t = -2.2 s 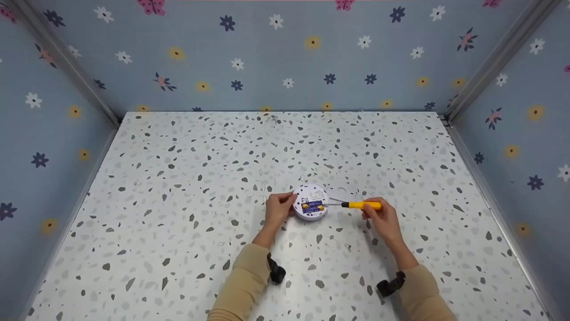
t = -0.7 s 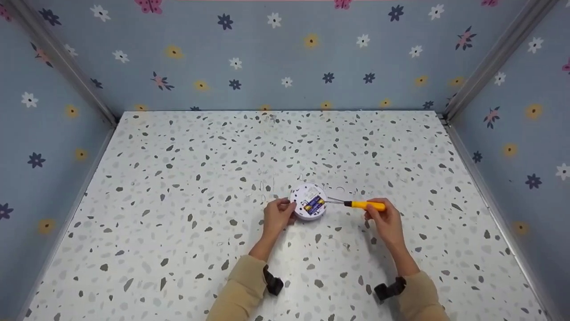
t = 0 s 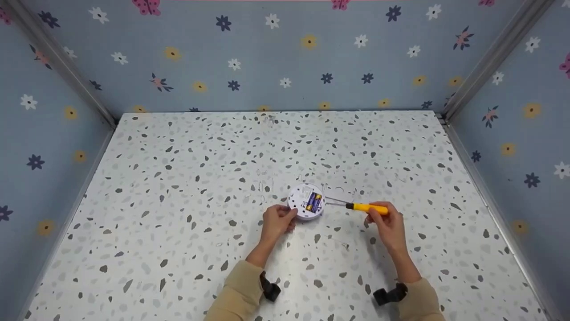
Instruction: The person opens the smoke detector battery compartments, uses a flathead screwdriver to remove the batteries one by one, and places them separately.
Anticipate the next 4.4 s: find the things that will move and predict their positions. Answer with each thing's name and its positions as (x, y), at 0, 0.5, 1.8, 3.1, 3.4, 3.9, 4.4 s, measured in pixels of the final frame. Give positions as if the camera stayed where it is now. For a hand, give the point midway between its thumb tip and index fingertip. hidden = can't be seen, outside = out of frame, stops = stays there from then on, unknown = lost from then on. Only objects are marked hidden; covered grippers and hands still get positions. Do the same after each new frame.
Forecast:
blue and yellow battery: (316, 203) (317, 203) (317, 204) (314, 195) (312, 194) (308, 194) (306, 193)
left hand: (287, 205) (285, 191) (300, 179) (286, 192) (285, 196) (286, 202) (286, 202)

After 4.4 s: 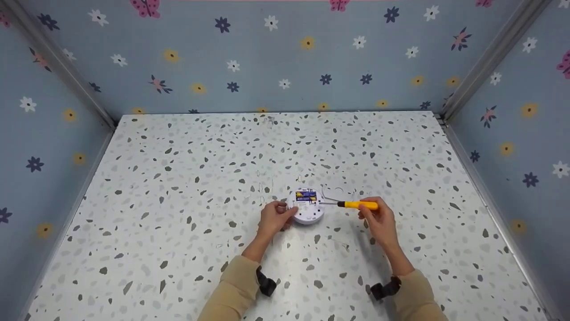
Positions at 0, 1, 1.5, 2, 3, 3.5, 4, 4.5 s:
yellow-handled screwdriver: (351, 204) (347, 198) (343, 197) (340, 197) (342, 199) (345, 199) (348, 200) (358, 197)
right hand: (354, 199) (348, 192) (343, 192) (338, 194) (342, 194) (347, 192) (350, 193) (361, 192)

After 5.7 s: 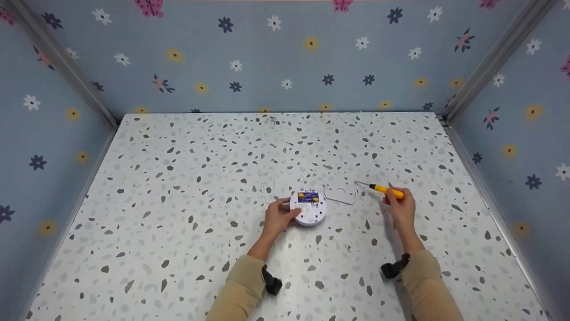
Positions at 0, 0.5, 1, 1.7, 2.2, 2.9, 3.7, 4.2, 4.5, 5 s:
yellow-handled screwdriver: (380, 188) (380, 193) (376, 198) stops
right hand: (383, 184) (381, 190) (377, 198) (376, 197) (367, 194) (341, 194) (318, 194) (311, 194) stops

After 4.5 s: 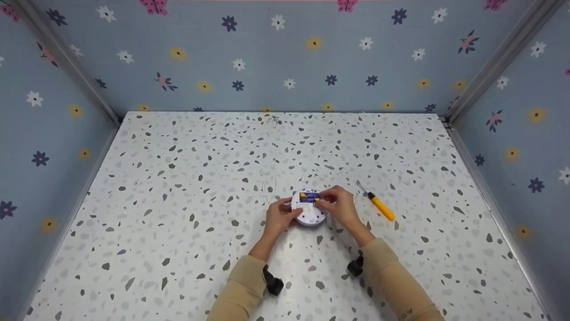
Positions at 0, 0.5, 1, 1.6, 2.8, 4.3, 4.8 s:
blue and yellow battery: (310, 200) (310, 200) (310, 200) (311, 200) (319, 200) (349, 212) (350, 215)
right hand: (311, 195) (311, 197) (311, 196) (312, 194) (320, 195) (348, 206) (350, 209)

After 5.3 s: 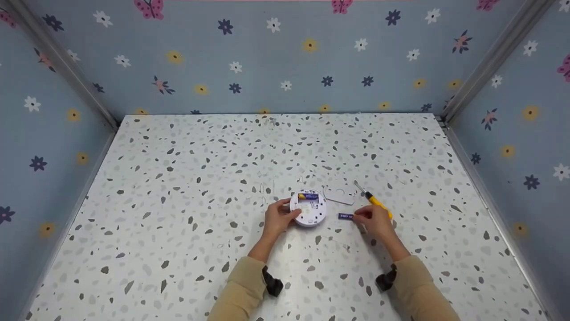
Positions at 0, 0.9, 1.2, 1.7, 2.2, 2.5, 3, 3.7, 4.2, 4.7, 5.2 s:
right hand: (347, 212) (332, 200) (324, 196) (309, 192) (302, 191) (299, 192) stops

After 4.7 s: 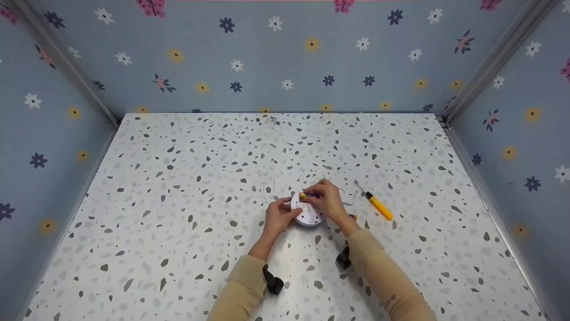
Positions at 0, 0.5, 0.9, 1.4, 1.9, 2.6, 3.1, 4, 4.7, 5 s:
blue and yellow battery: (309, 195) (308, 195) (309, 197) (315, 204) (329, 215) (345, 227) (350, 228) stops
right hand: (297, 190) (297, 190) (298, 192) (304, 200) (317, 211) (332, 223) (338, 225) (339, 216) (337, 194) (336, 189)

